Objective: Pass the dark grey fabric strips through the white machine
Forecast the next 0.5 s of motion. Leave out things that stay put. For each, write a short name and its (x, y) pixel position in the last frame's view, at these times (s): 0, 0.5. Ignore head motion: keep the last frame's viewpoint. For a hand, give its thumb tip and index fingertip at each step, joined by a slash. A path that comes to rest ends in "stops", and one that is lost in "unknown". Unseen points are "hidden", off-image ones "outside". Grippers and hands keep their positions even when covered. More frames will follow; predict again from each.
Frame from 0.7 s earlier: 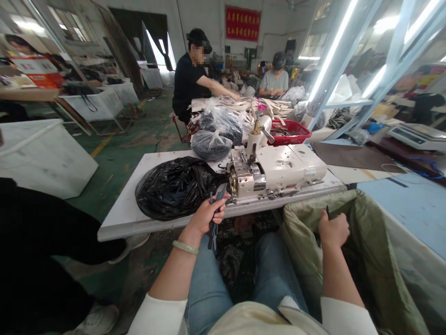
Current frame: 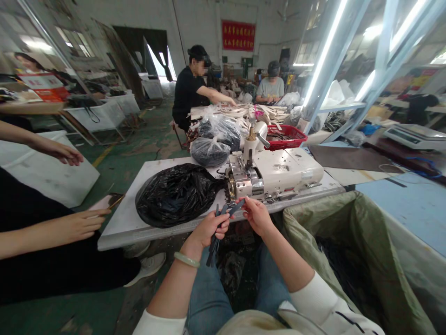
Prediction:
right hand: (246, 198)/(241, 199) (238, 208)/(236, 208)

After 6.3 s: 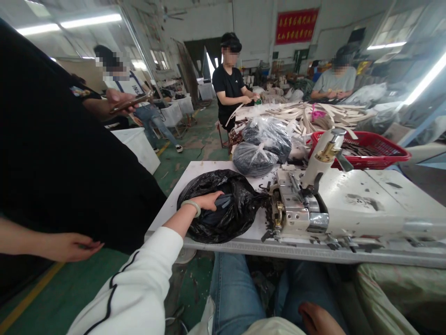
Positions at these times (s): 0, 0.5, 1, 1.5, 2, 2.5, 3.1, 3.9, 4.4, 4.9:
bundle of dark grey fabric strips: (222, 201) (221, 187) (209, 189) (220, 192) (201, 201) (208, 207) (217, 213) (223, 224) (237, 223) (244, 224)
dark grey fabric strip: hidden hidden hidden hidden (236, 208) (233, 198) (231, 194) (246, 245) (258, 245) (271, 243)
left hand: (214, 209)/(224, 197) (220, 196)/(219, 195) (219, 186)/(216, 190) (228, 196)/(225, 196) (206, 189)/(208, 193) (213, 193)/(212, 200) (229, 206)/(226, 210) (241, 221)/(233, 230) (255, 221)/(244, 231) (262, 219)/(250, 229)

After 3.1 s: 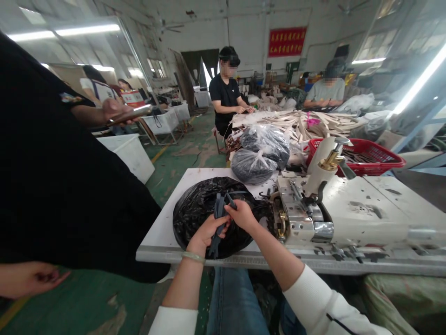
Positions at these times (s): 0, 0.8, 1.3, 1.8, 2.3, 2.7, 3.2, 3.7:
bundle of dark grey fabric strips: (217, 224) (226, 238) (241, 237) (248, 237) (264, 243) (280, 252) stops
dark grey fabric strip: (232, 203) (252, 262) (265, 261) (278, 258) (314, 251) (317, 222) (316, 219) (403, 256)
left hand: (230, 216)/(227, 221) (245, 234)/(237, 244) (260, 234)/(248, 245) (267, 231)/(254, 243) (276, 230)/(277, 235) (295, 244)/(291, 248) (292, 243)/(289, 250) (296, 246)/(288, 250)
right hand: (226, 207)/(228, 212) (250, 253)/(246, 262) (267, 249)/(253, 257) (277, 249)/(269, 256) (314, 242)/(305, 251) (321, 223)/(317, 234) (318, 218)/(314, 230) (410, 261)/(392, 266)

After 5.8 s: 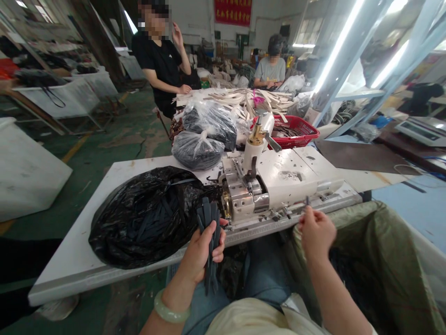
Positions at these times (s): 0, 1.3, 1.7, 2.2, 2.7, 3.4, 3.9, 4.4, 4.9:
bundle of dark grey fabric strips: (210, 240) (207, 235) (195, 236) (197, 235) (216, 242) (216, 247) (196, 237) (192, 237) (191, 236)
dark grey fabric strip: hidden (227, 244) (252, 199) (263, 198) hidden hidden hidden hidden hidden
dark grey fabric strip: hidden hidden hidden hidden hidden (227, 231) (234, 220) (231, 239) (229, 239)
left hand: (218, 223)/(225, 223) (223, 229)/(221, 224) (202, 218)/(209, 217) (208, 222)/(212, 217) (229, 232)/(233, 229) (232, 239)/(230, 240) (214, 231)/(214, 223) (213, 231)/(212, 228) (211, 230)/(213, 228)
right hand: (307, 209)/(303, 218) (233, 241)/(232, 254) (253, 201)/(251, 210) (266, 197)/(262, 205) (313, 231)/(311, 228) (229, 221)/(240, 237) (251, 213)/(254, 220) (253, 250)/(244, 246) (249, 261)/(234, 229)

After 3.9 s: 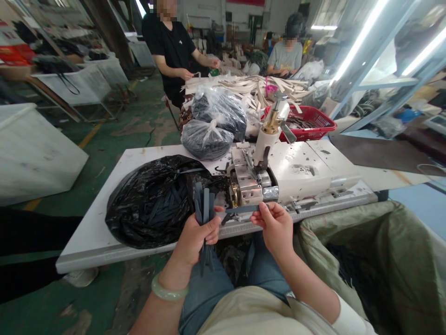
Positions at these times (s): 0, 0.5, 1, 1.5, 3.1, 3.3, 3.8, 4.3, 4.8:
bundle of dark grey fabric strips: (205, 223) (202, 223) (200, 222) (212, 215) (211, 227) (221, 226) (207, 225) (215, 219) (207, 221)
dark grey fabric strip: (242, 209) (240, 228) (238, 227) (244, 236) (350, 214) hidden hidden hidden hidden
dark grey fabric strip: hidden hidden hidden hidden hidden hidden (242, 222) (250, 241) (261, 193)
left hand: (223, 218)/(222, 212) (222, 218)/(221, 216) (220, 217)/(222, 216) (230, 220)/(231, 218) (217, 206)/(225, 204) (234, 213)/(235, 209) (227, 218)/(228, 217) (235, 213)/(224, 225) (222, 211)/(220, 221)
right hand: (261, 204)/(262, 211) (261, 240)/(253, 235) (257, 250)/(243, 218) (247, 228)/(234, 239) (350, 219)/(358, 223) (336, 217)/(341, 212) (258, 210)/(254, 210) (246, 235)/(242, 243) (261, 191)/(260, 201)

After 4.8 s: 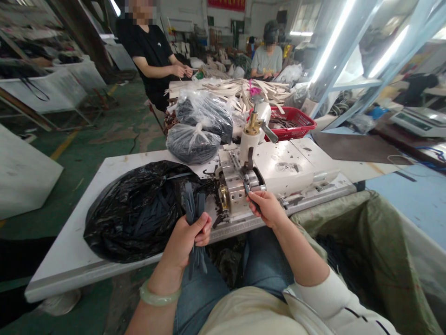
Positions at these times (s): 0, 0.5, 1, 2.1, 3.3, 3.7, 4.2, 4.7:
bundle of dark grey fabric strips: (194, 226) (200, 229) (214, 245) (198, 228) (208, 244) (212, 238) (196, 234) (204, 233)
dark grey fabric strip: (249, 194) (334, 211) hidden hidden hidden hidden hidden hidden
dark grey fabric strip: hidden hidden (230, 225) (249, 191) hidden hidden hidden hidden
dark grey fabric strip: hidden hidden hidden hidden (228, 223) (235, 214) (249, 188) (334, 228)
left hand: (209, 215)/(208, 225) (211, 213)/(219, 211) (238, 236)/(236, 238) (215, 214)/(215, 223) (225, 227)/(228, 235) (233, 228)/(229, 227) (212, 220)/(212, 228) (224, 224)/(222, 229)
right hand: (248, 192)/(248, 201) (327, 214)/(325, 219) (234, 216)/(243, 231) (252, 193)/(253, 204) (238, 205)/(234, 214) (237, 206)/(231, 212) (248, 187)/(250, 196) (336, 217)/(358, 215)

